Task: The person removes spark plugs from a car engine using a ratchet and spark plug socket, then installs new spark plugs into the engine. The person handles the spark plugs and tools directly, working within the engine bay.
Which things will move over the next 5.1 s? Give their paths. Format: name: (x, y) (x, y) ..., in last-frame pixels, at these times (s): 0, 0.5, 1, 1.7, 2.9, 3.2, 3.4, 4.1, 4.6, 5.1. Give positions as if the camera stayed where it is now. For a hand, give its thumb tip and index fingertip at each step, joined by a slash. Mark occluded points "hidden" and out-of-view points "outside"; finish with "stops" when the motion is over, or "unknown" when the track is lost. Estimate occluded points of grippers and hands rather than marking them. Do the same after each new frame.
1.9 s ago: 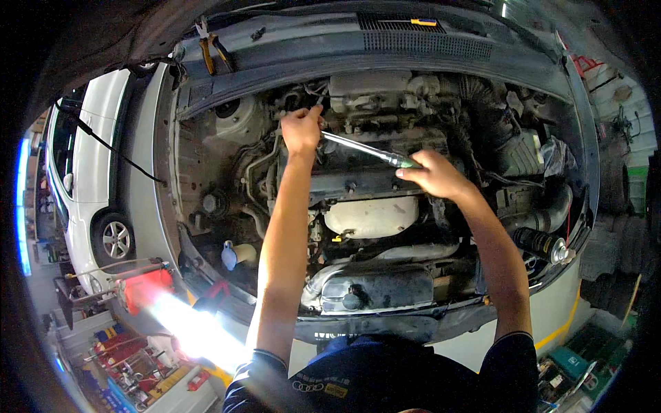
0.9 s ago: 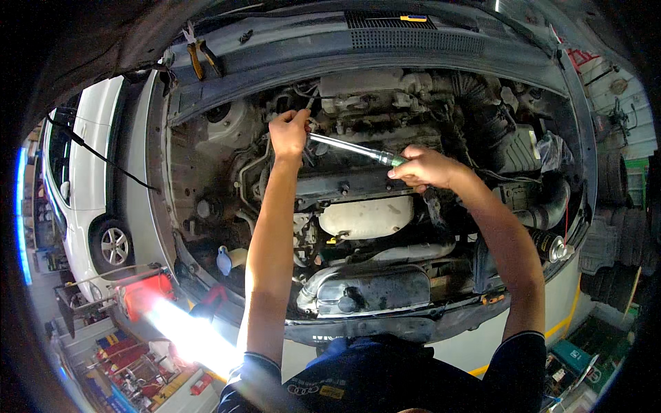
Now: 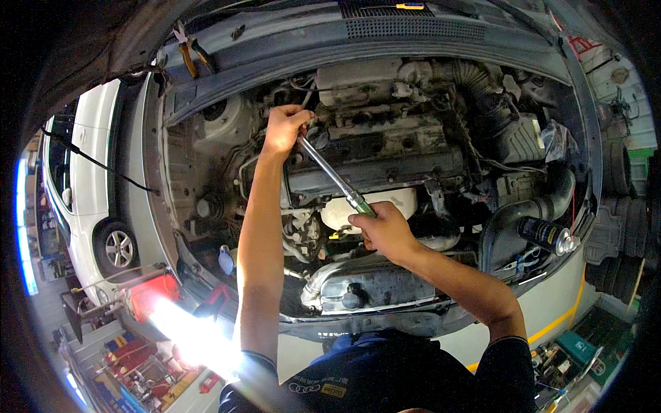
chrome ratchet wrench with green handle: (336, 177) (338, 173) (390, 183) (391, 178) (368, 172) (389, 95) (394, 140) (378, 164) (395, 134) (389, 99)
spark plug socket on extension bar: hidden hidden (344, 159) (341, 153) (341, 143) stops
left hand: (310, 112)/(305, 123) (305, 104)/(307, 114) (341, 78)/(337, 98) (350, 82)/(344, 103) (354, 98)/(348, 114) (334, 98)/(341, 115) (339, 87)/(340, 104) (354, 95)/(348, 109) (329, 88)/(334, 104) (319, 97)/(332, 115)
right hand: (351, 220)/(365, 228) (356, 214)/(374, 220) (427, 241)/(442, 258) (421, 237)/(434, 247) (389, 230)/(402, 214) (437, 80)/(434, 71) (441, 161)/(448, 154) (414, 214)/(420, 203) (438, 156)/(446, 151) (438, 86)/(437, 75)

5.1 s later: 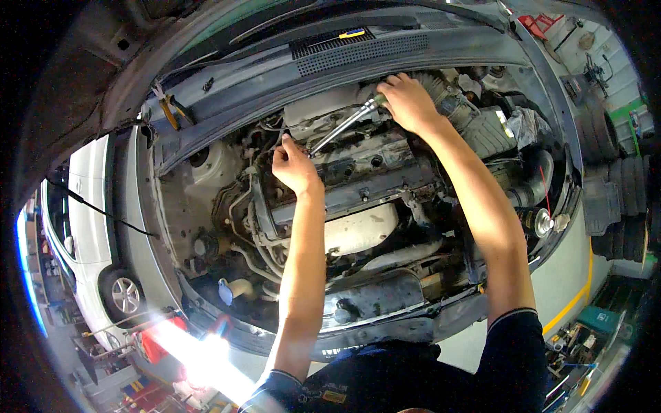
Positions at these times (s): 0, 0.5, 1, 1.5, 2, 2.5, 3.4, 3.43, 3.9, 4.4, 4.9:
chrome ratchet wrench with green handle: (346, 126) (356, 169) (345, 196) (340, 202) (346, 193) (391, 184) (404, 193) (405, 192) (398, 189) (386, 152) (373, 169)
spark plug socket on extension bar: (311, 174) (311, 176) hidden hidden hidden (346, 161) (355, 168) (356, 167) (351, 169) hidden hidden
left hand: (285, 135)/(298, 150) (304, 130)/(305, 145) (316, 136)/(310, 148) (318, 138)/(310, 149) (313, 126)/(314, 136) (335, 92)/(337, 105) (359, 100)/(359, 113) (361, 100)/(361, 113) (354, 103)/(353, 115) (340, 118)/(342, 133) (350, 125)/(345, 137)
right hand: (390, 104)/(387, 93) (394, 186)/(405, 183) (370, 230)/(382, 234) (360, 241)/(373, 246) (373, 230)/(385, 231) (429, 236)/(438, 237) (434, 245)/(443, 246) (436, 246)/(444, 245) (429, 240)/(440, 244) (424, 163)/(423, 152) (393, 188)/(393, 184)

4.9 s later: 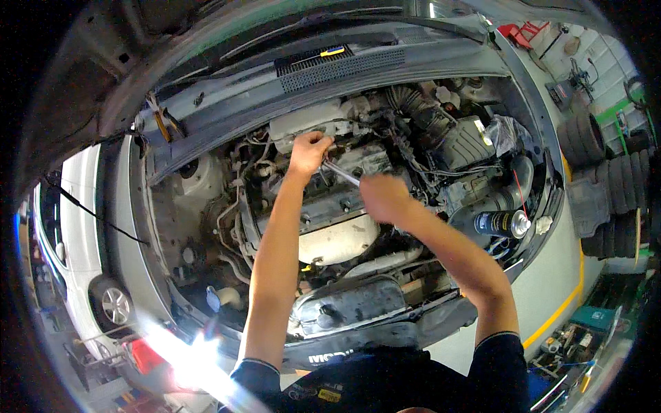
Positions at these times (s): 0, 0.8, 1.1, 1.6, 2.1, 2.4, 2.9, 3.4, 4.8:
chrome ratchet wrench with green handle: (352, 180) (340, 212) (360, 134) (356, 202) (364, 187) (367, 156) (374, 164) (353, 199) (355, 198)
left hand: (330, 139)/(326, 150) (345, 140)/(341, 149) (308, 138)/(316, 151) (340, 135)/(334, 150) (326, 130)/(325, 145) (307, 134)/(314, 150) (327, 133)/(324, 145) (334, 142)/(324, 152) (323, 125)/(322, 143)
right hand: (372, 197)/(372, 194) (347, 277)/(356, 258) (400, 117)/(396, 108) (383, 251)/(393, 242) (392, 224)/(408, 214) (416, 159)/(414, 151) (404, 181)/(418, 176) (368, 233)/(373, 246) (372, 239)/(377, 246)

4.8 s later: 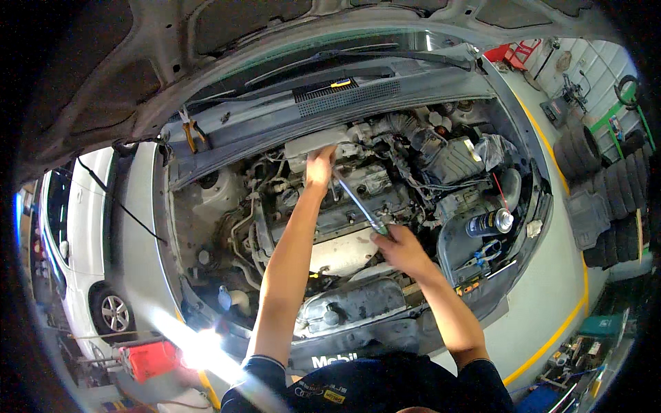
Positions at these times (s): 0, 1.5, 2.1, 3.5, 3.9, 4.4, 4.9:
chrome ratchet wrench with green handle: (359, 204) (390, 151) (394, 163) (400, 153) (379, 197) (399, 179) (378, 203)
left hand: (332, 145)/(332, 160) (361, 155)/(358, 155) (353, 150)/(359, 158) (358, 148)/(357, 159) (364, 144)/(363, 157) (363, 145)/(362, 153) (380, 154)/(372, 161)
right hand: (373, 237)/(378, 246) (404, 151)/(404, 145) (412, 169)/(418, 163) (442, 150)/(442, 142) (405, 235)/(413, 229) (423, 204)/(432, 203) (376, 228)/(386, 239)

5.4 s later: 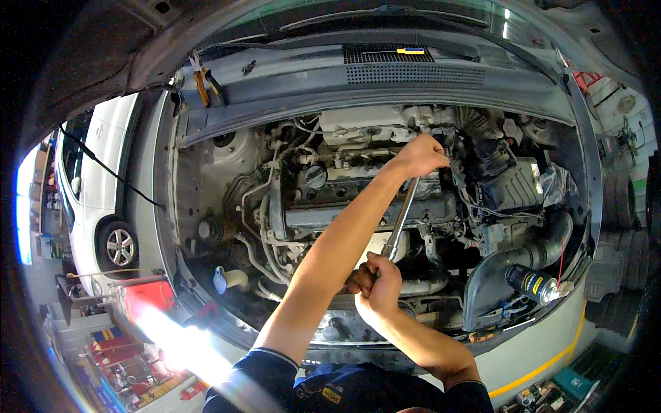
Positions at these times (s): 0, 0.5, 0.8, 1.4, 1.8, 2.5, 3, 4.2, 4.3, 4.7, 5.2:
chrome ratchet wrench with green handle: (401, 220) (392, 217) (395, 212) (385, 212) (460, 176) (448, 211) (444, 213) (462, 246) (455, 294) outside outside
spark plug socket on extension bar: hidden hidden hidden hidden hidden hidden hidden (403, 179) (411, 197) (441, 274) (425, 376)
left hand: (443, 164)/(428, 167) (444, 168)/(428, 168) (445, 165)/(431, 168) (439, 167)/(423, 166) (404, 134)/(405, 146) (423, 144)/(413, 152) (426, 147)/(419, 154) (458, 157)/(452, 169) (476, 208)/(466, 223) outside outside
right hand: (372, 254)/(375, 270) (356, 243)/(355, 260) (359, 243)/(357, 257) (344, 244)/(344, 254) (494, 185)/(504, 193) (482, 231)/(473, 247) (476, 239)/(466, 253) (480, 277)/(472, 282) (466, 308)/(455, 311) outside/(417, 407) outside

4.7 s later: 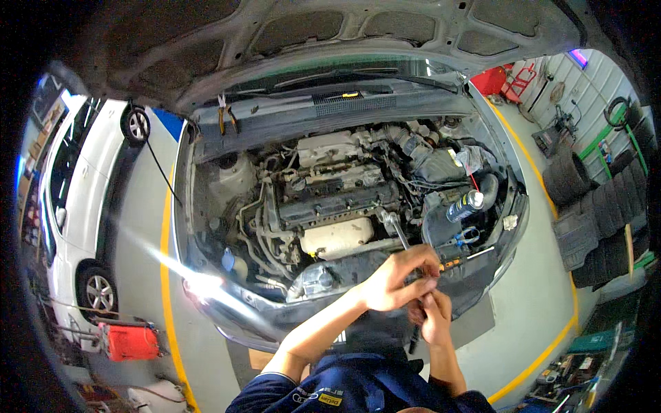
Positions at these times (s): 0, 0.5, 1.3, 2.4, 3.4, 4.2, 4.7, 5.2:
chrome ratchet wrench with green handle: (417, 326) outside outside hidden hidden hidden hidden hidden
spark plug socket on extension bar: (400, 233) (423, 338) outside hidden hidden hidden hidden hidden
left hand: (433, 284)/(431, 272) (407, 361)/(403, 350) outside outside outside outside (339, 324)/(337, 318) (326, 276)/(315, 264)
right hand: (427, 298)/(414, 298) (482, 409)/outside outside unknown

